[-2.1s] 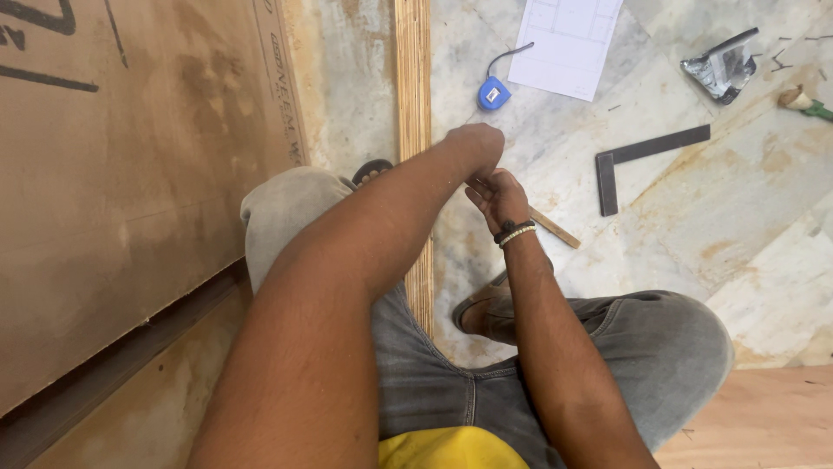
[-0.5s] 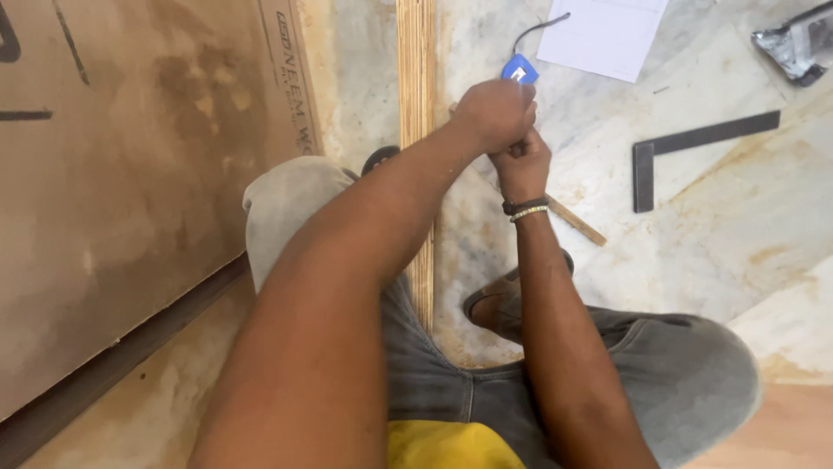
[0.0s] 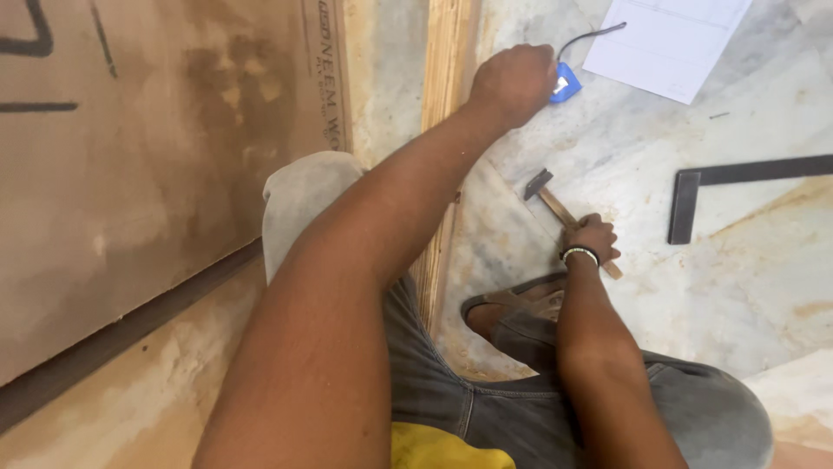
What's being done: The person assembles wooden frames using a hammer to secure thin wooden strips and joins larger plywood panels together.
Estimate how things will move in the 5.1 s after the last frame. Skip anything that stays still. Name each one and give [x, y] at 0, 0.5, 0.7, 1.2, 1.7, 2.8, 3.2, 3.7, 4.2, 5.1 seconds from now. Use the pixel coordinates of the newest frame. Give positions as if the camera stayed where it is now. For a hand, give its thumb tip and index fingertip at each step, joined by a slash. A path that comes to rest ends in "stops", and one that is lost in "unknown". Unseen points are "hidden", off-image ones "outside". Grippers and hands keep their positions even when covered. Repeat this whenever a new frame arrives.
hammer with wooden handle: [568, 219] [601, 236] [525, 285] [567, 278] [501, 289] [589, 249] [534, 193] [525, 198] [507, 201] [488, 212]
thin wooden strip: hidden hidden hidden hidden hidden hidden hidden [514, 199] [495, 196] [484, 190]
left hand: [550, 66]/[539, 70] [547, 84]/[543, 82] [539, 85]/[536, 80] [536, 89]/[533, 86] [546, 82]/[536, 81] [540, 93]/[534, 87] [541, 120]/[539, 117] [544, 164]/[530, 174] [509, 165]/[519, 155] [500, 171]/[508, 161]
right hand: [572, 227]/[584, 223] [594, 239]/[583, 235] [533, 276]/[521, 264] [577, 280]/[560, 265] [504, 289]/[487, 285] [579, 239]/[578, 239] [534, 176]/[528, 173] [526, 177]/[516, 173] [504, 179]/[497, 188] [495, 170]/[484, 179]

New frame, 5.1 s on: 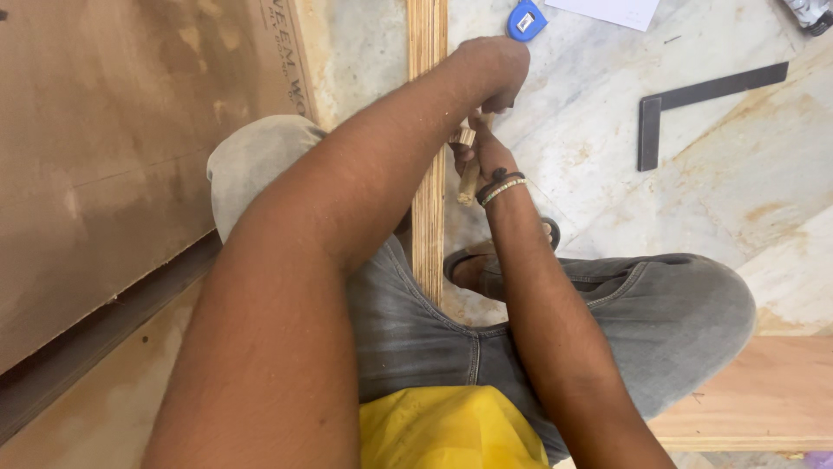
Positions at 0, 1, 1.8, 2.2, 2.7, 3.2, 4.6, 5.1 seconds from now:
hammer with wooden handle: [478, 154] [460, 173] [458, 174] [457, 175] [459, 167] [459, 168] [535, 233] [534, 228]
left hand: [484, 108]/[490, 97] [489, 112]/[482, 112] [496, 111]/[489, 113] [490, 120]/[486, 116] [480, 128]/[479, 117] [476, 133]/[479, 116] [471, 134]/[475, 119] [471, 133]/[472, 114]
right hand: [475, 112]/[463, 125] [478, 113]/[463, 120] [476, 114]/[462, 124] [476, 128]/[467, 124] [472, 134]/[465, 131] [477, 127]/[465, 132] [531, 231]/[516, 218] [532, 236]/[515, 224]

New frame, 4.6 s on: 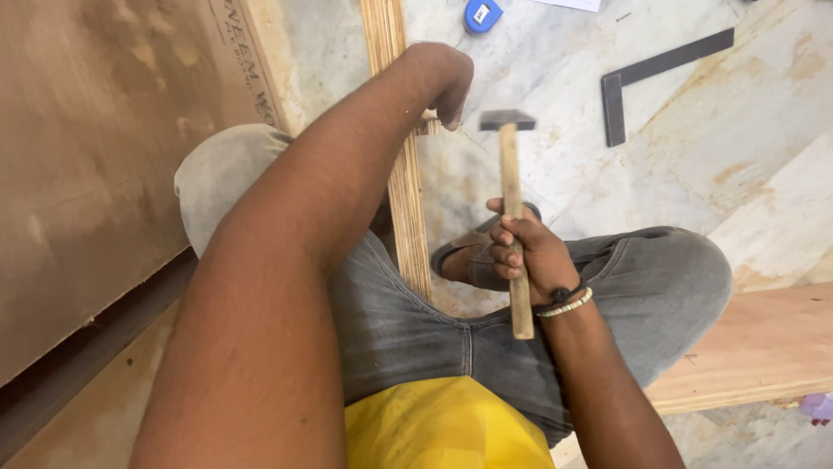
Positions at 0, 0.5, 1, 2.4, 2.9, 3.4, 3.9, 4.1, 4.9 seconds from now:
hammer with wooden handle: [513, 215] [511, 210] [515, 154] [467, 139] [468, 137] [517, 155] [506, 211] [520, 206] [516, 150]
right hand: [508, 213]/[492, 203] [510, 218]/[492, 208] [507, 151]/[500, 147] [457, 137]/[444, 128] [458, 136]/[446, 128] [510, 152]/[499, 147] [501, 211]/[483, 206] [513, 206]/[497, 197] [487, 156]/[491, 150]

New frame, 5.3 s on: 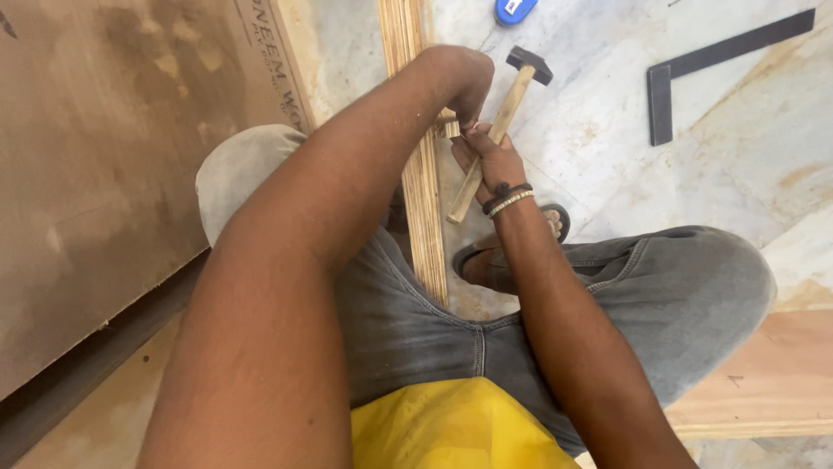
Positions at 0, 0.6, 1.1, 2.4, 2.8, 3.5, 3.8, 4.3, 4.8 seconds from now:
left hand: [461, 130]/[461, 111] [460, 130]/[458, 108] [444, 143]/[440, 114] [451, 144]/[441, 114] [454, 136]/[441, 117] [453, 135]/[443, 108] [450, 133]/[441, 112] [446, 131]/[440, 113] [442, 123]/[438, 116]
right hand: [473, 135]/[477, 128] [468, 134]/[476, 130] [467, 135]/[475, 126] [465, 129]/[471, 128] [466, 129]/[473, 128] [464, 127]/[470, 127] [463, 126]/[471, 129] [472, 126]/[479, 127] [449, 127]/[482, 122]

